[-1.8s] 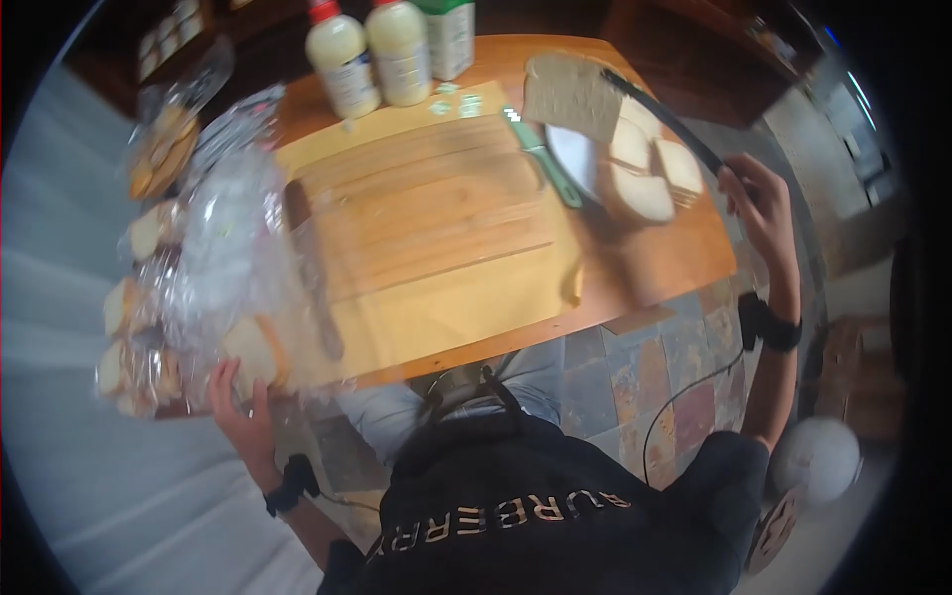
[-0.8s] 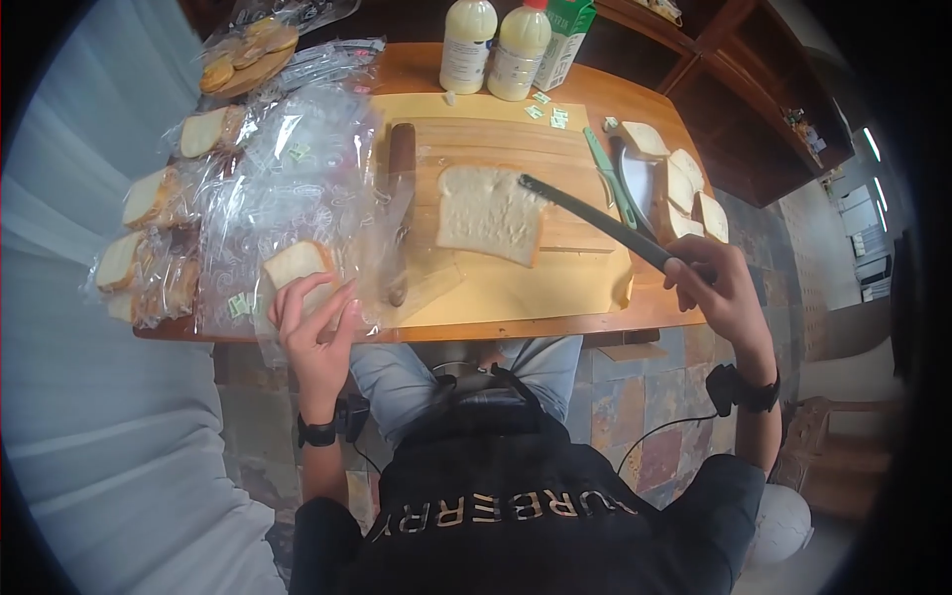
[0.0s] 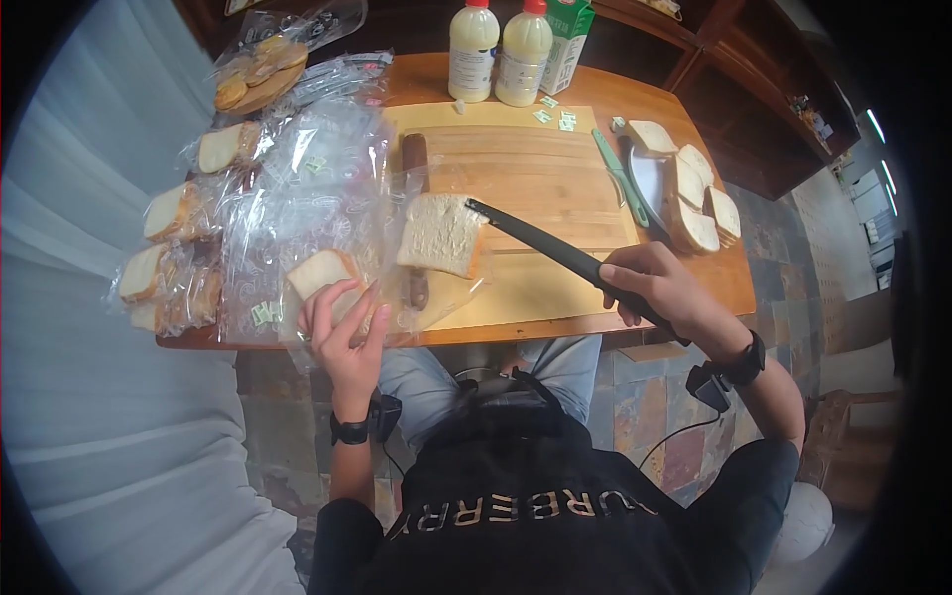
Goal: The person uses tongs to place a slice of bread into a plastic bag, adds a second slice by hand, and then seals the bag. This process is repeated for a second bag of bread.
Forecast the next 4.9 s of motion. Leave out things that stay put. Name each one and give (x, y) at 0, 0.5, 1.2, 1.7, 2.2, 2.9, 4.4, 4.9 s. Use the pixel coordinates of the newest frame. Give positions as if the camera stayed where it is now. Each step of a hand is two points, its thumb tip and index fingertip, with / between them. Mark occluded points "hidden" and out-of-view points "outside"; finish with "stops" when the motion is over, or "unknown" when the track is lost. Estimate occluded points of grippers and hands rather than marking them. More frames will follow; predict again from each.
black tongs: (568, 257) (493, 279) (471, 183) (456, 230) (485, 300) (496, 298) (630, 220) (638, 223)
slice of white bread: (442, 235) (404, 268) (405, 257) (399, 236) (394, 254) (394, 254) (401, 257) (387, 266)
left hand: (385, 310)/(375, 287) (386, 306)/(375, 285) (385, 310)/(373, 288) (381, 306)/(372, 285) (384, 304)/(375, 284) (385, 303)/(378, 284) (417, 343)/(388, 296) (353, 337)/(352, 313)
right hand: (601, 271)/(605, 292) (564, 288)/(573, 298) (513, 167)/(540, 178) (526, 232)/(546, 249) (502, 314)/(523, 322) (530, 317)/(547, 321) (618, 246)/(644, 247) (617, 239)/(650, 242)

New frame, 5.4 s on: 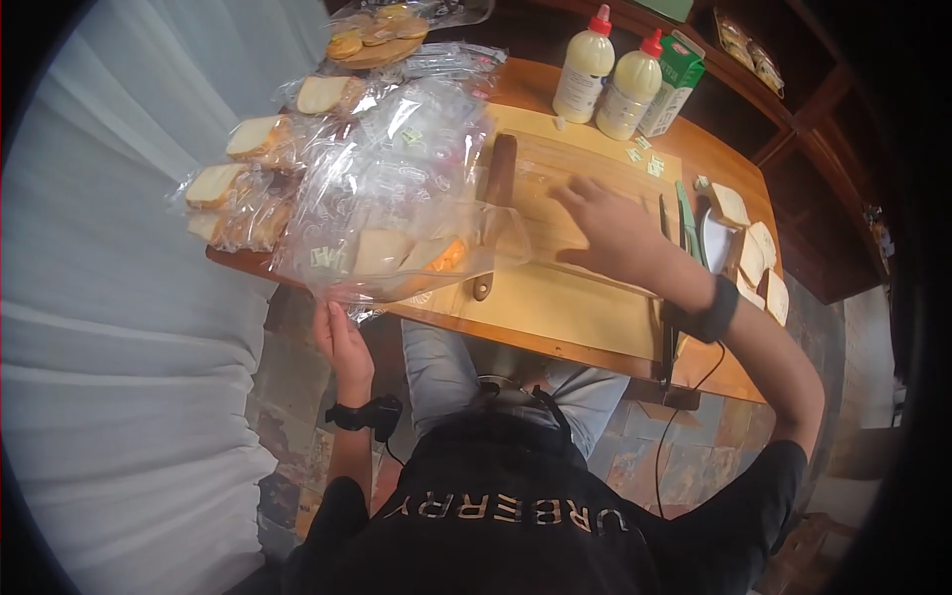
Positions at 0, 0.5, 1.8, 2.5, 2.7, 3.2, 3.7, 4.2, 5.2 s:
slice of white bread: (436, 259) (379, 286) (338, 295) (366, 263) (383, 253) (412, 241) (429, 238) (427, 240) (363, 251)
slice of white bread: (381, 254) (378, 310) hidden hidden hidden hidden hidden (428, 290) (366, 273)
clear plastic bag: (419, 256) (365, 285) (333, 278) (363, 231) (377, 220) (398, 210) (412, 208) (411, 213) (358, 237)
left hand: (327, 305)/(337, 284) (308, 331)/(313, 299) (321, 322)/(279, 299) (327, 284)/(288, 263) (337, 282)/(294, 251) (328, 259)/(335, 253) (322, 269)/(335, 258) (316, 263)/(328, 267) (291, 276)/(263, 269)
right hand: (564, 257)/(558, 197) (418, 275)/(398, 249) (360, 272)/(366, 271) (431, 218)/(463, 172) (434, 211)/(468, 162) (475, 201)/(498, 144) (502, 192)/(511, 151) (515, 193)/(524, 197) (437, 228)/(449, 171)

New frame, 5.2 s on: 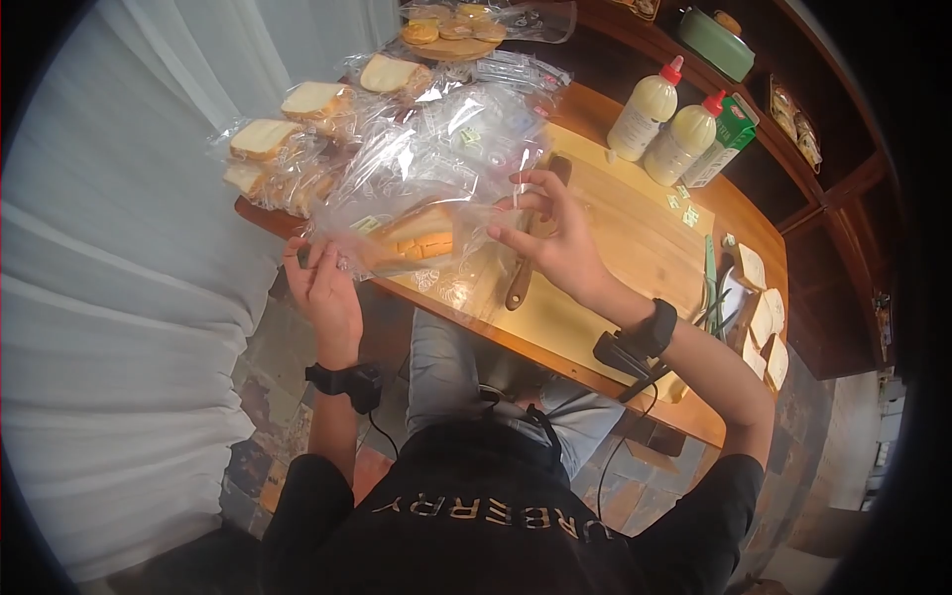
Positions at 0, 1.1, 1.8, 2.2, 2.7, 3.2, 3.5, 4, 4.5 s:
slice of white bread: (412, 238) (425, 251) (419, 245) (412, 238) (402, 229) (390, 220) (393, 167) (400, 143) (384, 161)
clear plastic bag: (412, 223) (423, 229) (423, 224) (414, 219) (397, 210) (379, 202) (376, 164) (389, 134) (388, 151)
left hand: (331, 247)/(302, 234) (348, 257)/(358, 253) (349, 240)/(356, 261) (352, 239)/(360, 258) (346, 240)/(358, 244) (348, 244)/(304, 215) (353, 218)/(297, 184) (392, 160)/(390, 108) (382, 172)/(380, 140)
right hand: (494, 233)/(515, 181) (510, 221)/(513, 171) (522, 223)/(546, 177) (435, 284)/(414, 255) (414, 262)/(398, 234) (432, 225)/(396, 185) (436, 168)/(419, 128) (446, 146)/(415, 114) (438, 184)/(414, 166)

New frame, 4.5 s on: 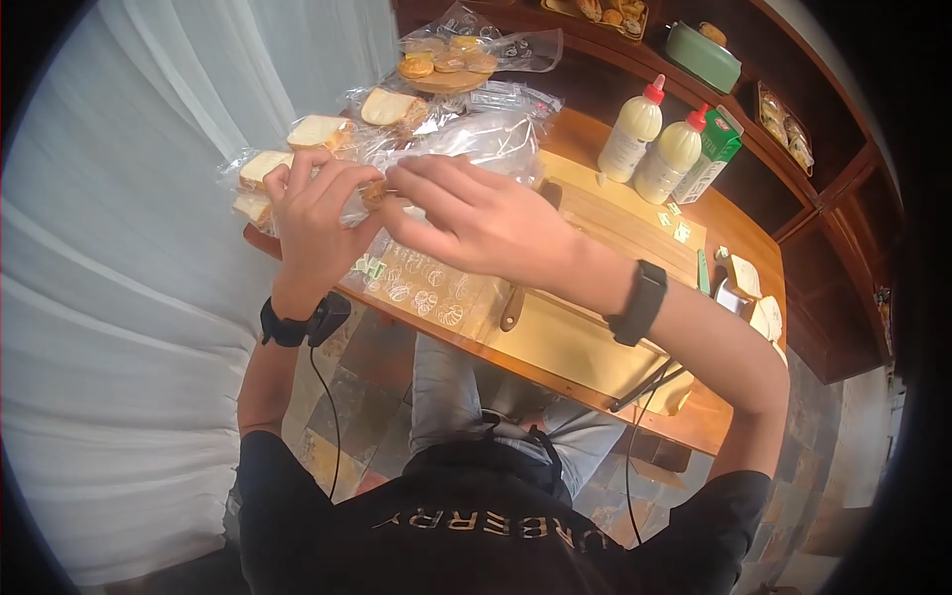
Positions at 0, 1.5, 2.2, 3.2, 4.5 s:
slice of white bread: (381, 193) (380, 90) (383, 105) hidden (383, 104)
clear plastic bag: (384, 184) (384, 93) (387, 107) (400, 102) (388, 108)
left hand: (380, 203)/(377, 175) (357, 84)/(361, 67) (371, 100)/(372, 84) (388, 110)/(387, 97) (385, 277)/(382, 269)
right hand: (429, 214)/(405, 199) (418, 97)/(421, 85) (416, 98)/(428, 80) (422, 74)/(423, 61) (704, 411)/(707, 374)

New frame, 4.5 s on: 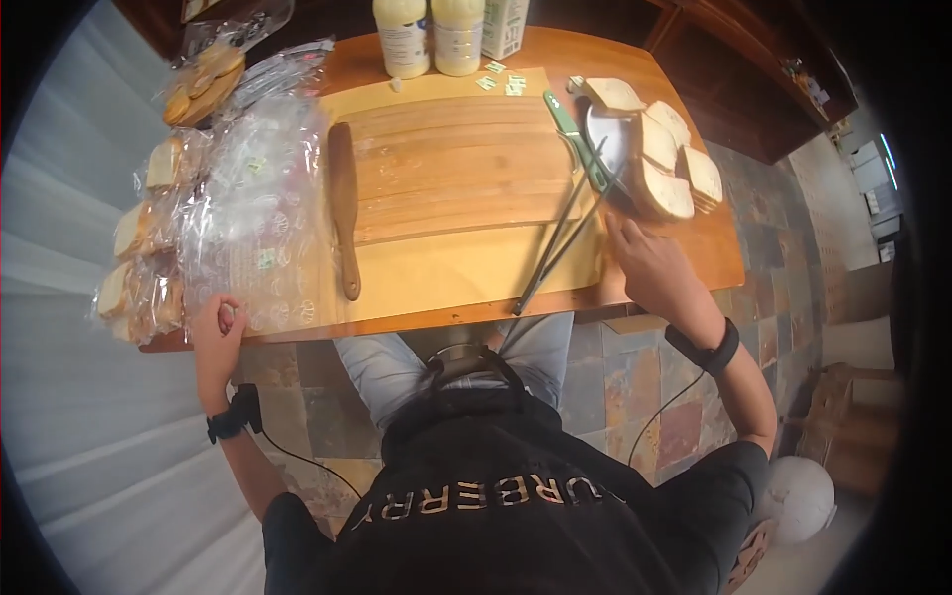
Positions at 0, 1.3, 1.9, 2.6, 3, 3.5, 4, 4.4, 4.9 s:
left hand: (240, 314)/(234, 309) (240, 310)/(233, 309) (267, 329)/(243, 314) (311, 330)/(291, 308) (293, 313)/(289, 308) (290, 314)/(285, 314) (320, 314)/(294, 305) (309, 305)/(295, 301) (279, 317)/(267, 306)
right hand: (633, 260)/(615, 218) (631, 314)/(624, 276) (612, 300)/(626, 313) (605, 281)/(607, 306) (637, 272)/(630, 300) (639, 272)/(629, 305) (628, 284)/(626, 291) (611, 299)/(640, 268) (591, 298)/(624, 254)

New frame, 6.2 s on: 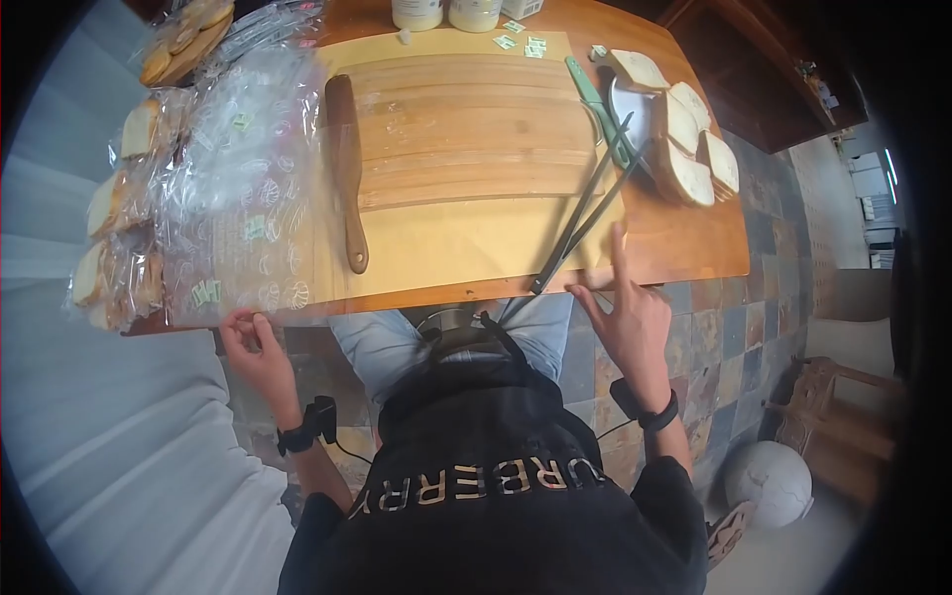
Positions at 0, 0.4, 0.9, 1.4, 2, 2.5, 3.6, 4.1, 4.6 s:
black tongs: (589, 208) (589, 208) (589, 208) (589, 208) (589, 208) (594, 201) (616, 200) (709, 239) (713, 234)
clear plastic bag: (245, 226) (244, 226) (239, 226) (249, 235) (250, 235) (248, 220) (262, 183) stops
left hand: (256, 317)/(250, 313) (255, 317)/(249, 311) (249, 320)/(240, 313) (309, 303)/(293, 289) (312, 291)/(293, 271) (314, 265)/(293, 246) (315, 262)/(297, 244) (318, 256)/(305, 236) (305, 252)/(291, 239)
right hand: (575, 287)/(630, 229) (564, 297)/(624, 239) (579, 299)/(618, 241) (585, 292)/(619, 238) (554, 279)/(570, 227) (542, 264)/(555, 262) (626, 271)/(631, 250) (724, 308)/(723, 283) (743, 306)/(760, 283)

